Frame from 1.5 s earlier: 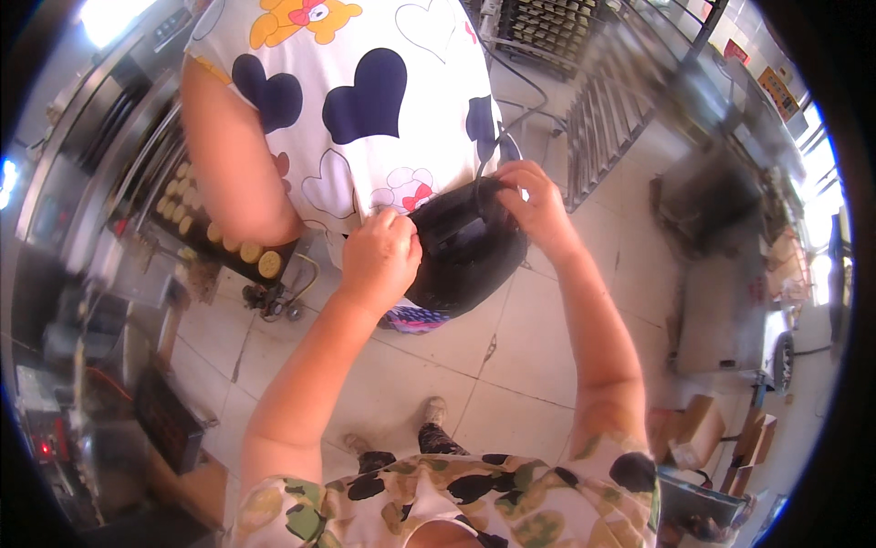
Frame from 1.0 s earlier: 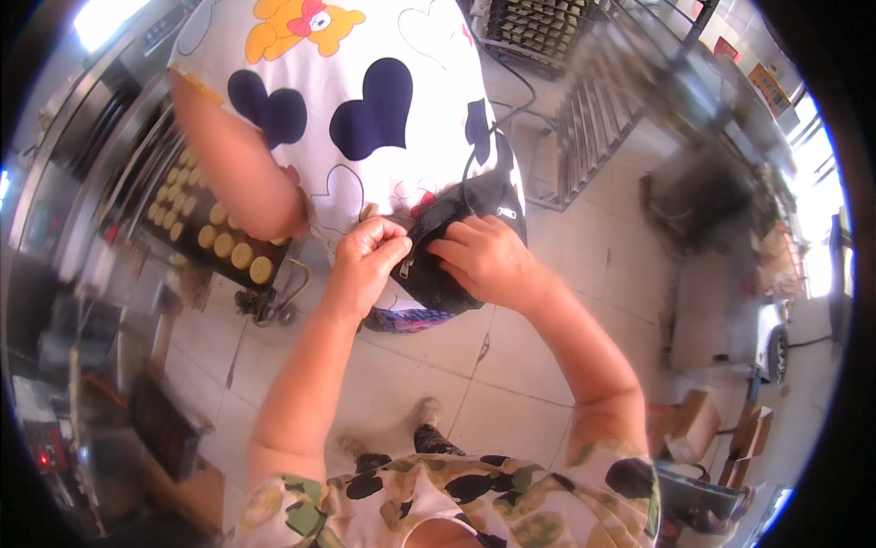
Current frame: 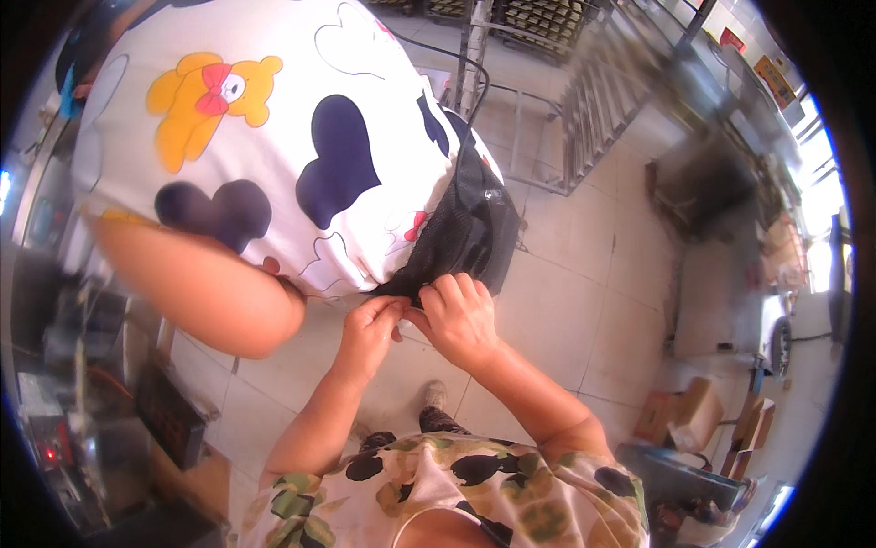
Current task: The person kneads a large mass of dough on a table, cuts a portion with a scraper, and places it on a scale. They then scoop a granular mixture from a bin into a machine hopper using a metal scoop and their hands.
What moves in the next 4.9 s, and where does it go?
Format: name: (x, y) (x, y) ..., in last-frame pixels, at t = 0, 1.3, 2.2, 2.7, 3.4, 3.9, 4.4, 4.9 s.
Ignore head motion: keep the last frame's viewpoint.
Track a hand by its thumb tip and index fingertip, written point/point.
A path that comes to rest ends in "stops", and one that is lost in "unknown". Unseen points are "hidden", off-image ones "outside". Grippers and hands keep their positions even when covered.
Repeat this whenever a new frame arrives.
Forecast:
left hand: (397, 307)/(405, 305) (391, 306)/(392, 302) (371, 306)/(371, 304) (460, 220)/(451, 210) (486, 197)/(497, 206) (482, 176)/(495, 175) (332, 395)/(343, 377) outside
right hand: (416, 318)/(429, 305) (465, 292)/(485, 278) (470, 267)/(481, 272) (490, 237)/(498, 229) (511, 224)/(512, 218) (503, 244)/(506, 237) (509, 330)/(505, 336) (426, 443)/(428, 446)

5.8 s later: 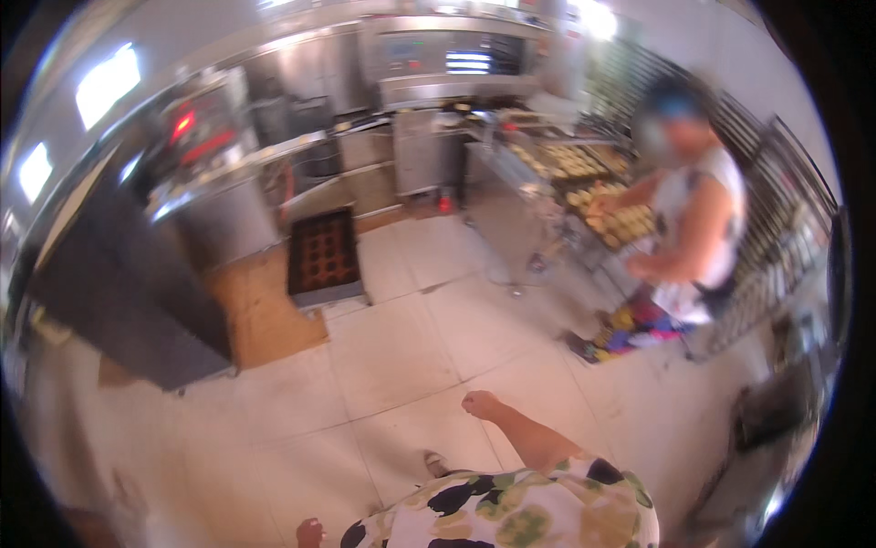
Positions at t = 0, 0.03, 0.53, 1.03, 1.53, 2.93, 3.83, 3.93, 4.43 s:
left hand: (328, 528)/(327, 520) (329, 536)/(327, 529) outside (196, 541)/(199, 539) (176, 545)/(181, 547) (74, 422)/(76, 424) (61, 410)/(63, 413) (59, 403)/(61, 405) (48, 381)/(49, 383)
right hand: (474, 405)/(475, 405) (464, 404)/(464, 404) (400, 475)/(398, 473) (283, 437)/(287, 435) (144, 427)/(149, 428) (98, 358)/(100, 360) (66, 343)/(69, 345) (69, 339)/(70, 341) (67, 334)/(68, 334)

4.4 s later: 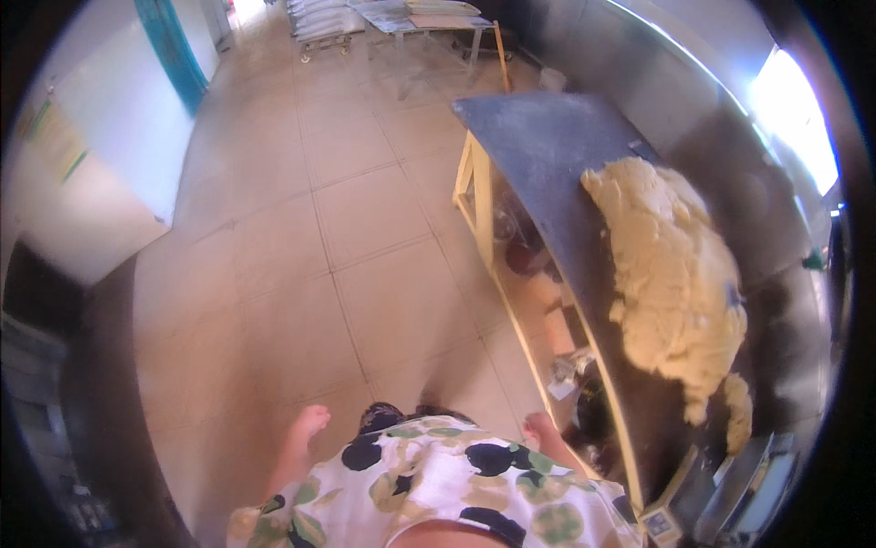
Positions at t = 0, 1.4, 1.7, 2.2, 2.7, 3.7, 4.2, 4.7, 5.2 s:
left hand: (326, 413)/(327, 410) (328, 133)/(328, 136) (373, 99)/(372, 102) (458, 95)/(458, 98) (494, 84)/(494, 86) (628, 129)/(627, 129) (672, 178)/(671, 183) (702, 211)/(700, 213) (738, 280)/(736, 287)
right hand: (523, 420)/(522, 423) (463, 102)/(463, 106) (479, 106)/(480, 110) (532, 100)/(533, 104) (556, 104)/(556, 109) (634, 154)/(633, 159) (670, 202)/(669, 208) (677, 222)/(676, 227) (737, 261)/(745, 265)

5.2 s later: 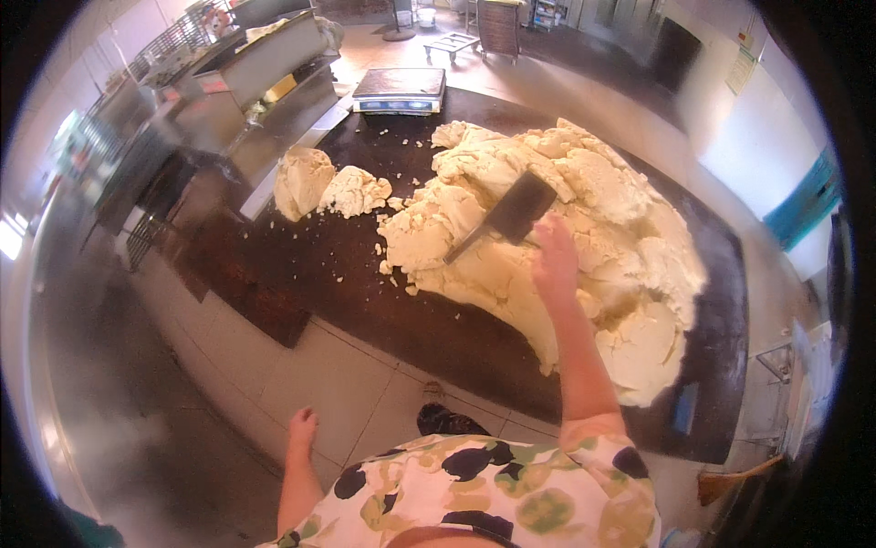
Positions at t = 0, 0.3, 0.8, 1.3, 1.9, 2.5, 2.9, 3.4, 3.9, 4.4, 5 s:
metal cleaver-style dough cutter: (512, 214) (517, 217) (531, 191) (516, 184) (491, 199) (479, 200) (489, 242) (445, 232) (515, 207) (560, 224) (560, 224)
large cut portion of dough: hidden hidden hidden (431, 234) (431, 234) (428, 229) (435, 243) (407, 221) (388, 219) (383, 219) (373, 218)
left hand: (317, 417)/(314, 409) (343, 382)/(343, 374) (358, 299)/(360, 295) (433, 203)/(431, 199) (451, 213)/(442, 199) (424, 202)/(423, 195) (472, 213)/(459, 223) (417, 213)/(424, 208) (397, 222)/(406, 208) (366, 225)/(377, 211) (336, 198)/(350, 197)
right hand: (542, 253)/(537, 230) (475, 255)/(468, 244) (519, 183)/(520, 180) (507, 159)/(507, 158) (467, 185)/(469, 190) (473, 181)/(471, 181) (490, 214)/(491, 219) (432, 210)/(436, 208) (502, 183)/(499, 173) (417, 231)/(434, 209) (408, 204)/(409, 200)

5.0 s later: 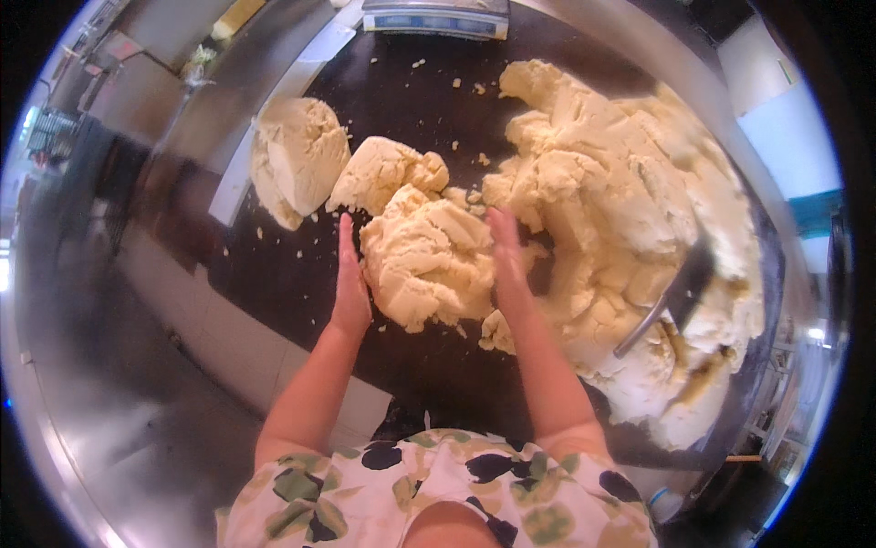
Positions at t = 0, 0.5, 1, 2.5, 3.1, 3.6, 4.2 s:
large cut portion of dough: (428, 260) (393, 291) (460, 260) hidden hidden hidden hidden
small lump of dough: (385, 173) (385, 173) (385, 173) (385, 173) (385, 173) (392, 180) (409, 208)
left hand: (360, 235)/(377, 209) (319, 286)/(349, 262) (302, 274)/(324, 217) (313, 279)/(320, 258) (415, 325)/(437, 294) (375, 192)/(394, 163) (393, 211)/(409, 184)
right hand: (489, 243)/(478, 213) (448, 277)/(437, 253) (478, 251)/(443, 239) (443, 325)/(467, 316) (421, 318)/(441, 298) (461, 211)/(467, 199) (457, 237)/(469, 219)

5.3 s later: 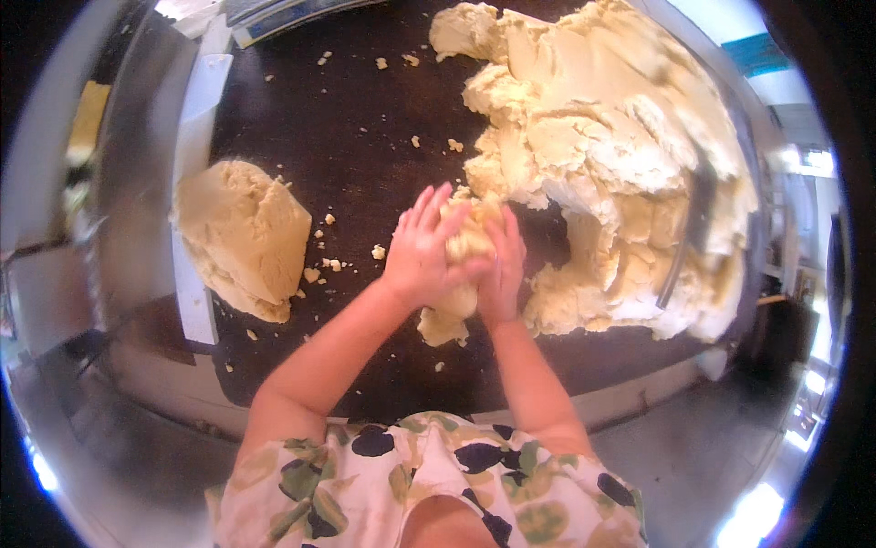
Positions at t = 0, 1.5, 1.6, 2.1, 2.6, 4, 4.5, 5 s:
small lump of dough: (461, 249) (443, 313) (440, 321) (375, 325) (375, 313) hidden hidden hidden
left hand: (485, 265)/(465, 208) (448, 361)/(453, 328) (439, 371)/(442, 337) (346, 332)/(333, 304) (362, 429)/(305, 348) (200, 451)/(197, 441) (174, 460)/(173, 453) (120, 422)/(120, 415)
right hand: (489, 252)/(489, 222) (508, 312)/(498, 285) (500, 317)/(493, 290) (393, 337)/(389, 303) (418, 304)/(367, 272) (172, 344)/(173, 341) (100, 381)/(99, 377) (22, 334)/(22, 334)

